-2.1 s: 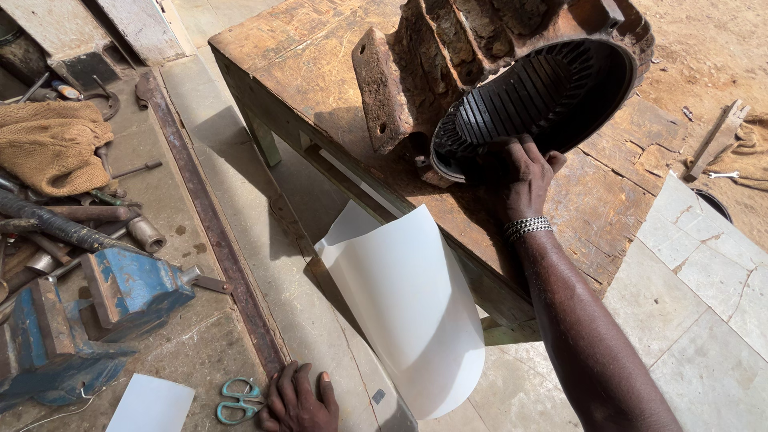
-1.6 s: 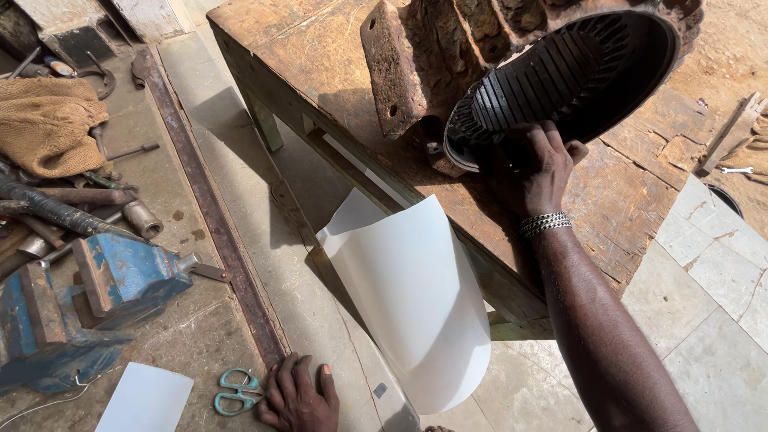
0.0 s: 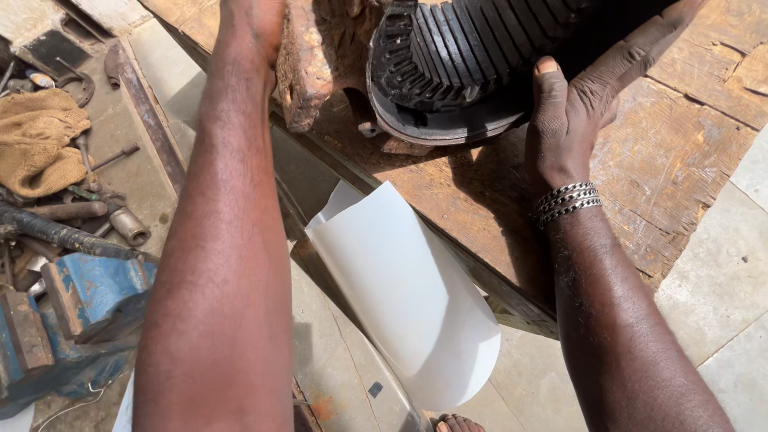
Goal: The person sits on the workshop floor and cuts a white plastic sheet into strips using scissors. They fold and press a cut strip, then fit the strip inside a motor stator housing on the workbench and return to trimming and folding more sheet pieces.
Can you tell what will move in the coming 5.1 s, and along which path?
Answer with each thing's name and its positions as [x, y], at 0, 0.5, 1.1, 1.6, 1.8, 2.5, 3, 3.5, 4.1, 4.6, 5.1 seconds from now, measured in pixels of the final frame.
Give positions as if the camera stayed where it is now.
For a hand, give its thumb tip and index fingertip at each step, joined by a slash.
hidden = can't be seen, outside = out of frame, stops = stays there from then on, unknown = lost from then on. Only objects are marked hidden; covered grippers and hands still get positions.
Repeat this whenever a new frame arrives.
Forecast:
rusty motor stator housing: [462, 48] [444, 69] [513, 21] [506, 48] [496, 54] [504, 93] [434, 65] [471, 109] [441, 85] [460, 47] hidden
left hand: outside [387, 120]/[303, 92] [648, 249]/[631, 147] [579, 242]/[585, 212] [577, 243]/[583, 213] [575, 283]/[583, 267] [463, 234]/[440, 214] [442, 116]/[392, 91] [298, 56]/[267, 54] [339, 34]/outside outside
right hand: [579, 72]/[676, 27] [729, 59]/outside [661, 223]/[670, 192] [678, 150]/[680, 88] [624, 186]/[629, 125] [603, 207]/[626, 81] [602, 194]/[615, 151] [585, 214]/[598, 182] [573, 217]/[589, 183] [567, 207]/[581, 182] outside/[413, 418]

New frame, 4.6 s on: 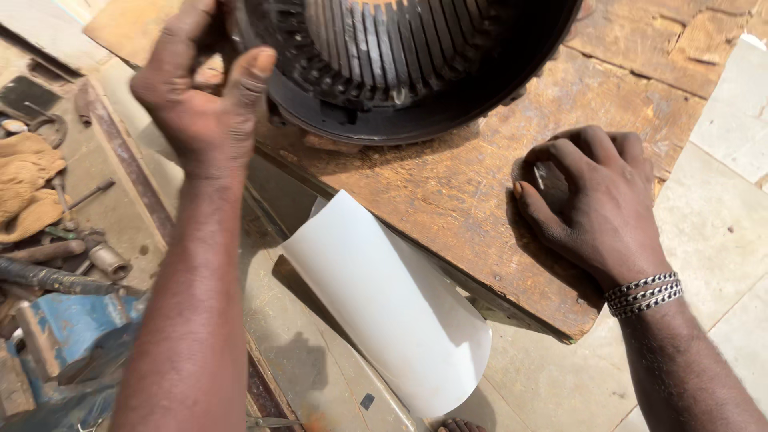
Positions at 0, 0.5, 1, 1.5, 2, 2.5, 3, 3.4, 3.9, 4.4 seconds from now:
white plastic strip: outside outside [195, 425] [185, 406] [217, 381] [175, 384] [199, 381] [204, 381] [208, 381] [165, 394]
large teal-handled scissors: [262, 422] [262, 422] [262, 422] [262, 422] [262, 422] outside outside outside outside [417, 419]
left hand: [269, 50]/outside outside outside outside outside outside outside outside outside outside
right hand: [534, 197]/[545, 169] outside/[414, 426] [411, 392]/[408, 353] outside outside outside outside [398, 430]/[376, 400] outside [436, 417]/[400, 371]

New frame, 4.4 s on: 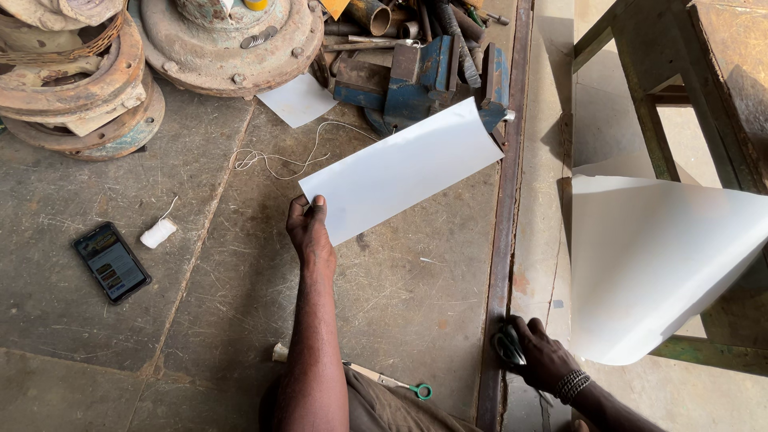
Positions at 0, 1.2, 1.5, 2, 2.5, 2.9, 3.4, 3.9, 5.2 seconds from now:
white plastic strip: [402, 170] [416, 194] [439, 213] [462, 227] [461, 224] [463, 223] [472, 216] stops
large teal-handled scissors: [514, 353] [536, 281] stops
slim scissors with green finger rings: [390, 382] [470, 327] [537, 297] stops
left hand: [318, 198]/[320, 196] [339, 200]/[339, 198] [373, 222]/[373, 215] [388, 241]/[376, 224] [391, 242]/[373, 216] [387, 240]/[376, 224] [412, 252]/[413, 227] [405, 253]/[404, 231] [412, 249]/[411, 228]
right hand: [509, 365]/[512, 318] [502, 315]/[503, 310] [463, 271]/[461, 259] [413, 252]/[415, 217] [438, 294]/[436, 293] [404, 254]/[408, 213] [423, 254]/[415, 219] [404, 249]/[416, 202] [416, 248]/[422, 201]

